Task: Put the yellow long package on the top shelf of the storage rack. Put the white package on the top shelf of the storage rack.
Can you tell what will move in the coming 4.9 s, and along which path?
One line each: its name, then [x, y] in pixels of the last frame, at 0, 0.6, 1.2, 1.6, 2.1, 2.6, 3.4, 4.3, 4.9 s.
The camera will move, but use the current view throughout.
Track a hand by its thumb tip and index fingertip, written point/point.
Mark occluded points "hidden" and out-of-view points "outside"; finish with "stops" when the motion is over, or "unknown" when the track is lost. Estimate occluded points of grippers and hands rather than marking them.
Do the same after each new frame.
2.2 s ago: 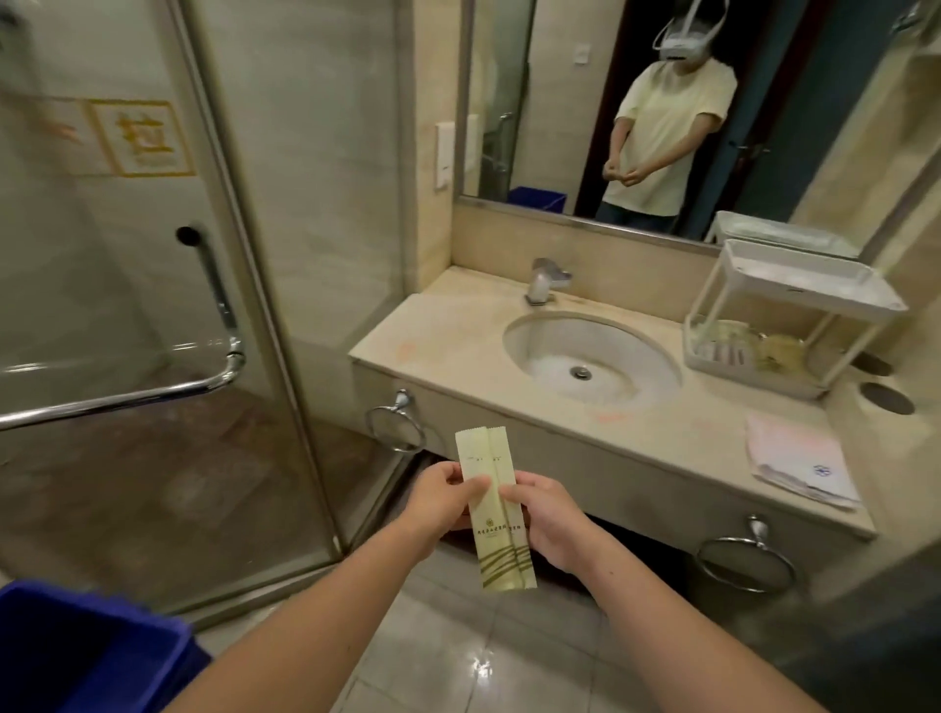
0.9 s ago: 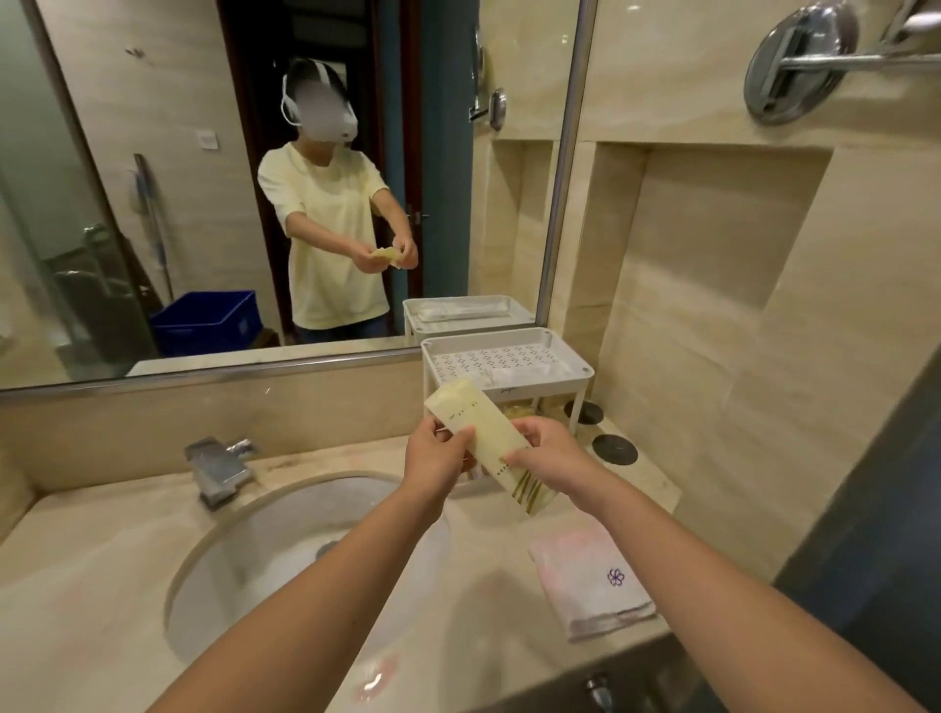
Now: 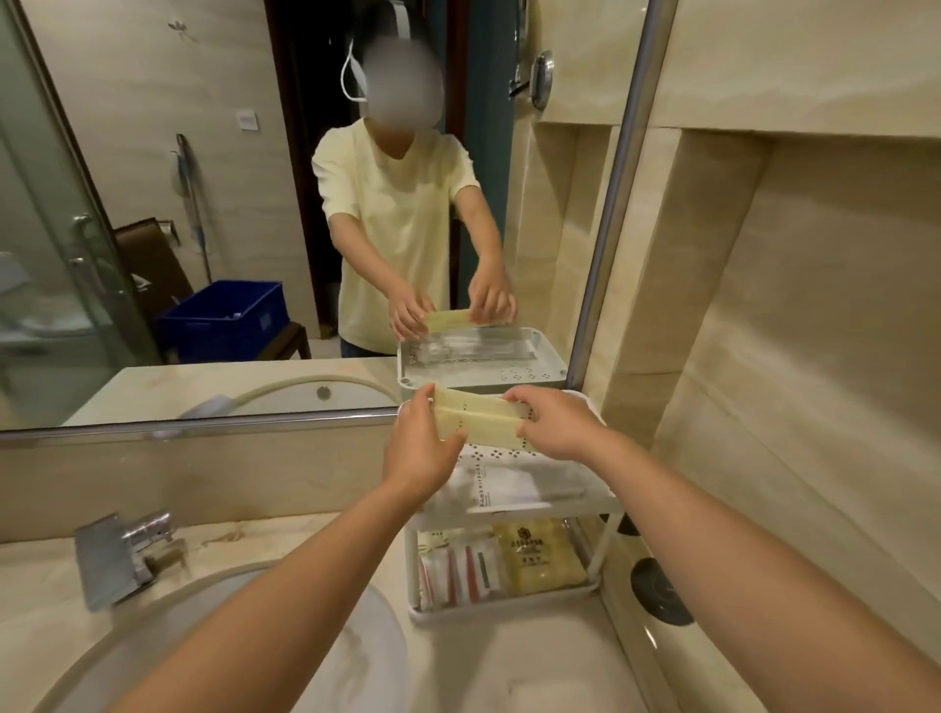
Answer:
long yellow package: [481, 419] [488, 448] [488, 459] [491, 460] [519, 457] [519, 457] hidden hidden hidden
left hand: [463, 428]/[430, 379] [464, 443]/[471, 422] [467, 451]/[468, 450] [467, 450]/[464, 446] [397, 462]/[401, 428] [87, 649]/[93, 595] unknown
right hand: [525, 423]/[499, 396] [513, 440]/[481, 430] [513, 450]/[490, 448] [509, 442]/[490, 438] [436, 441]/[419, 416] [176, 587]/[156, 534] unknown

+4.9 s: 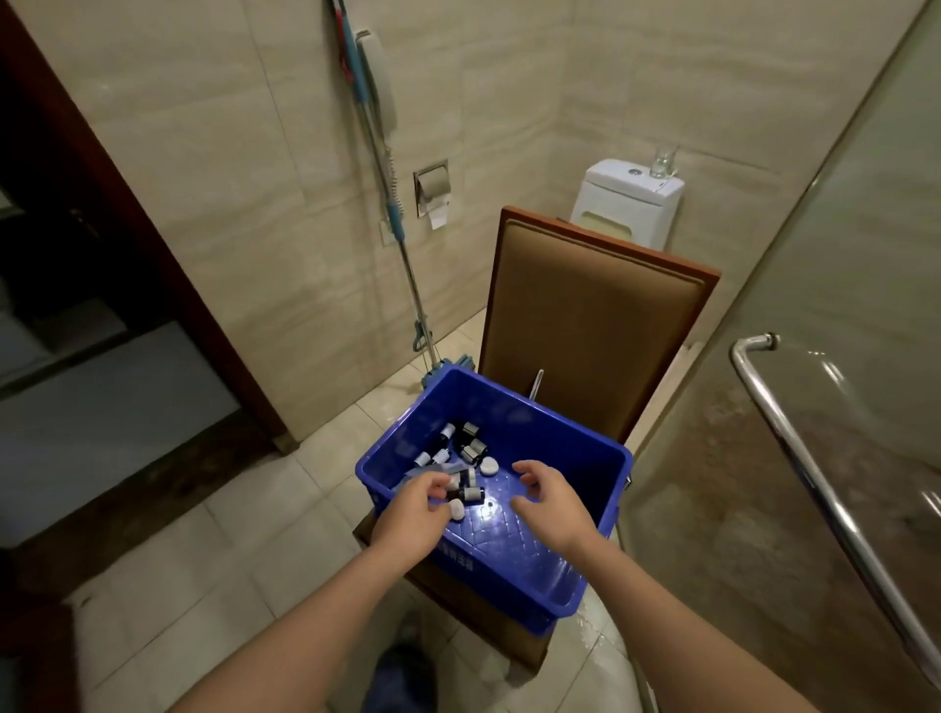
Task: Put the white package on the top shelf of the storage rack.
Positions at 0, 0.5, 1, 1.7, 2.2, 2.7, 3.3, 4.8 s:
translucent white package: [445, 472] [445, 472] [445, 472] [445, 472] [450, 466] [461, 474] [457, 486] [531, 450]
translucent white package: hidden hidden [415, 420] [415, 420] [415, 420] [415, 420] [424, 448] [483, 391]
left hand: [447, 502]/[452, 477] [420, 452]/[427, 437] [426, 466]/[432, 450] [433, 476]/[445, 453] [433, 470]/[441, 452] [449, 476]/[452, 470] [425, 516]/[410, 480] [499, 420]/[498, 428]
right hand: [514, 495]/[513, 461] [481, 458]/[489, 438] [471, 469]/[482, 456] [471, 482]/[476, 473] [462, 474]/[465, 468] [454, 461]/[470, 455] [451, 471]/[458, 462] [530, 426]/[536, 421]

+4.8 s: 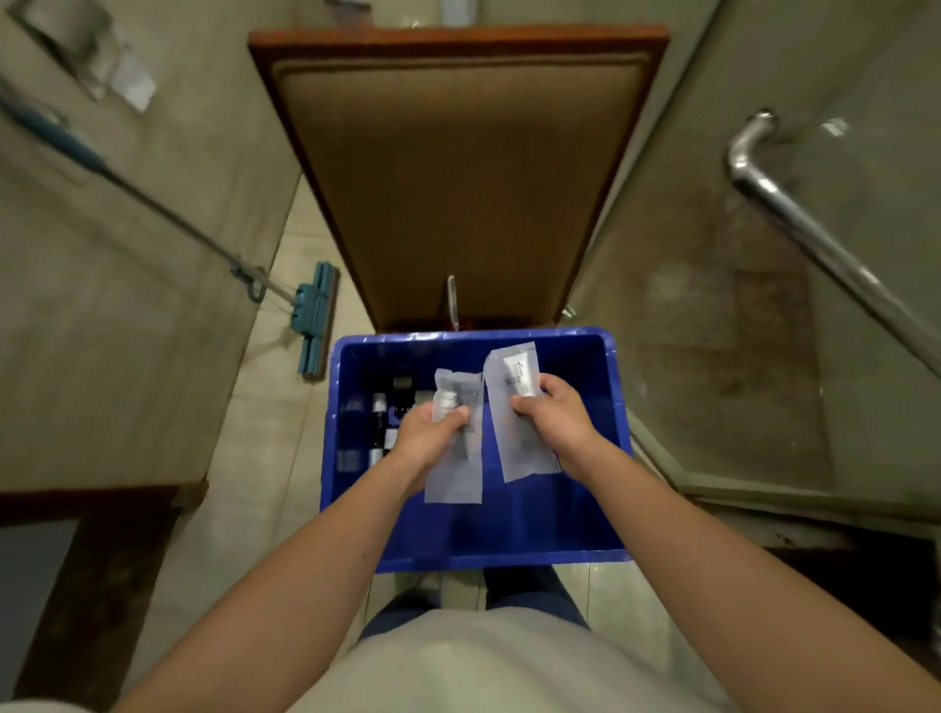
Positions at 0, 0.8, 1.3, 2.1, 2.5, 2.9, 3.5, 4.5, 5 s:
translucent white package: [520, 413] [716, 604] outside outside hidden hidden hidden hidden hidden
translucent white package: [456, 438] [629, 594] outside hidden hidden hidden hidden hidden hidden
left hand: [466, 408]/[466, 411] [625, 485]/[635, 488] outside outside unknown
right hand: [513, 398]/[513, 383] [736, 587]/[748, 563] outside outside unknown

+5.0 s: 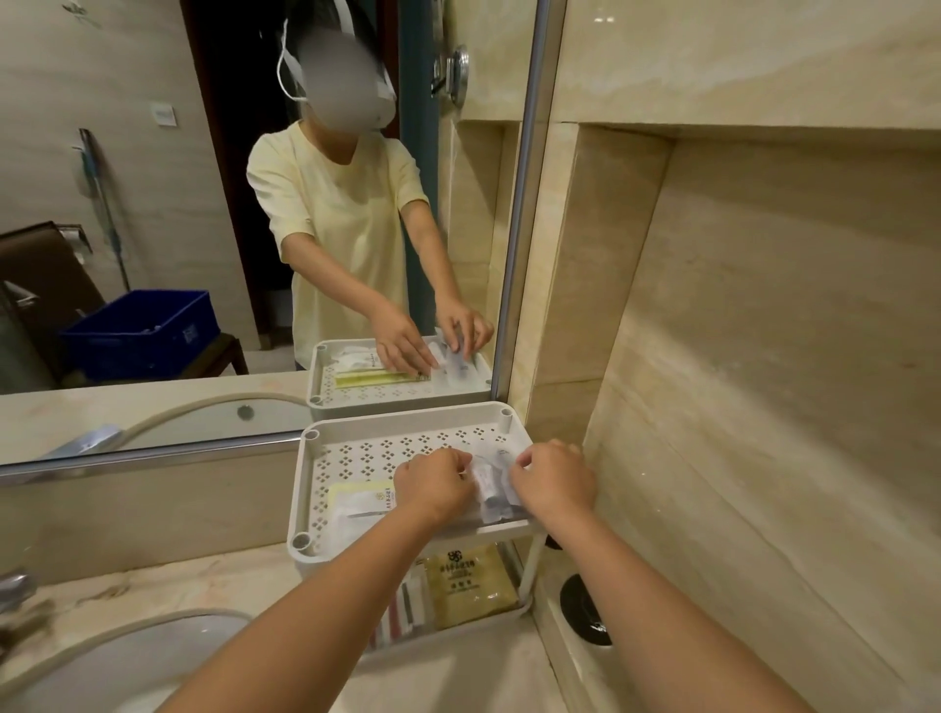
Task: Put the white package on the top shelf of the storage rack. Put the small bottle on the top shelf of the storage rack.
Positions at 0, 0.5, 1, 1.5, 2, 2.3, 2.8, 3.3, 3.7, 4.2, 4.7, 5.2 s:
left hand: [465, 475]/[480, 463] [441, 462]/[444, 434] [201, 534]/[197, 486] outside unknown
right hand: [522, 456]/[519, 461] [486, 443]/[476, 423] [278, 508]/[259, 473] outside unknown

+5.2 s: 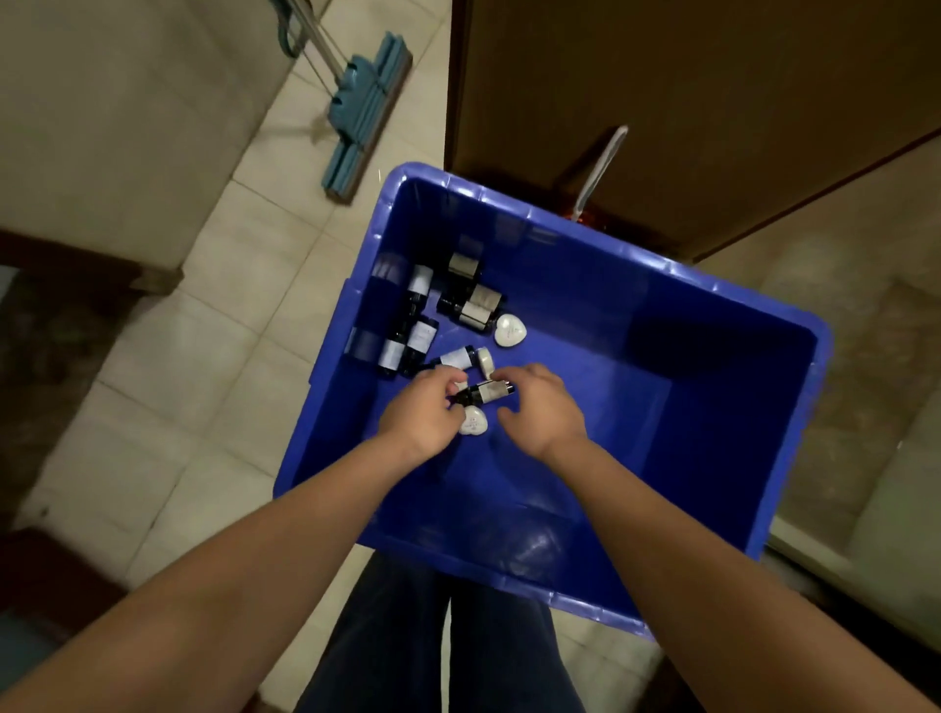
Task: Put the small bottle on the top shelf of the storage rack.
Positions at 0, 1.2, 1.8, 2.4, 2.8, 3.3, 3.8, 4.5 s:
small dark bottle with beige label: [488, 393] [468, 364] [438, 342] [438, 357] [456, 360] [514, 431] [684, 629] outside
small dark bottle with beige label: [472, 315] [472, 315] [463, 315] [470, 330] [513, 367] [594, 482] outside outside
left hand: [456, 404]/[464, 374] [472, 351]/[470, 347] [447, 336]/[434, 329] [447, 352]/[432, 348] [477, 362]/[471, 351] [541, 426]/[545, 438] outside unknown
right hand: [507, 405]/[496, 369] [482, 380]/[472, 377] [479, 317]/[472, 299] [477, 344]/[477, 317] [512, 399]/[512, 365] [565, 511]/[596, 468] outside unknown

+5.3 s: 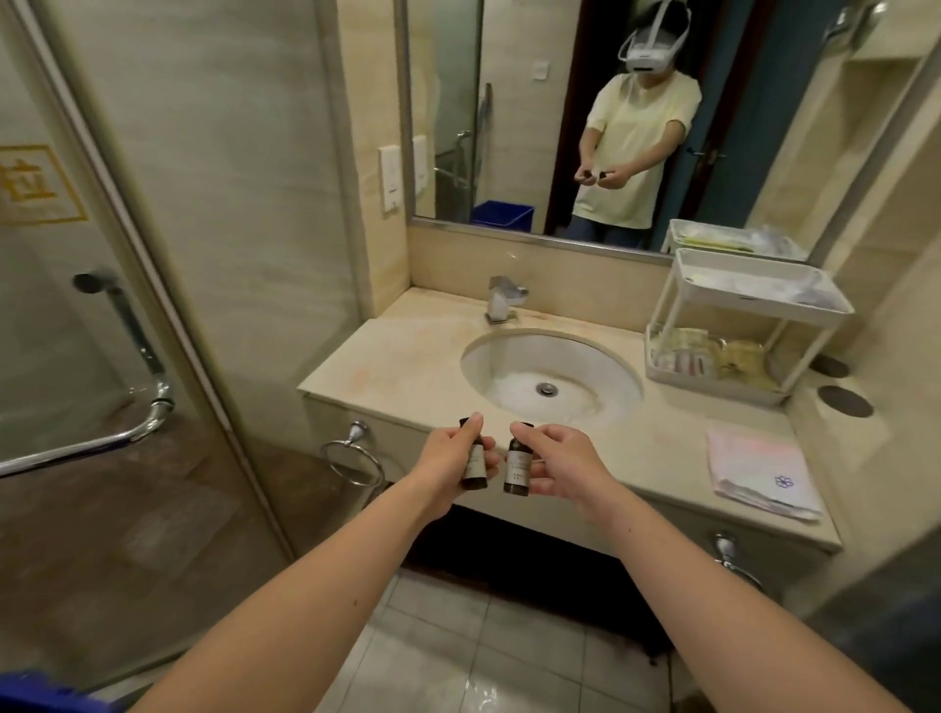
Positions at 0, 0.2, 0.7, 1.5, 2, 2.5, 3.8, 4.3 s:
small dark bottle with beige label: [473, 457] [517, 445] [595, 378] [672, 280] [705, 247] [693, 249] stops
small dark bottle with beige label: [518, 462] [559, 451] [628, 381] [700, 278] [727, 247] [708, 252] stops
left hand: [480, 416]/[489, 443] [525, 405]/[532, 429] [606, 349]/[612, 363] [687, 255]/[687, 264] [716, 229]/[712, 229] [700, 236]/[699, 233] [676, 238]/[670, 227] [618, 247]/[611, 239]
right hand: [510, 425]/[514, 445] [554, 415]/[556, 435] [628, 348]/[627, 365] [702, 247]/[701, 261] [733, 225]/[733, 229] [708, 237]/[709, 237] [705, 237]/[714, 228] [647, 237]/[650, 231]

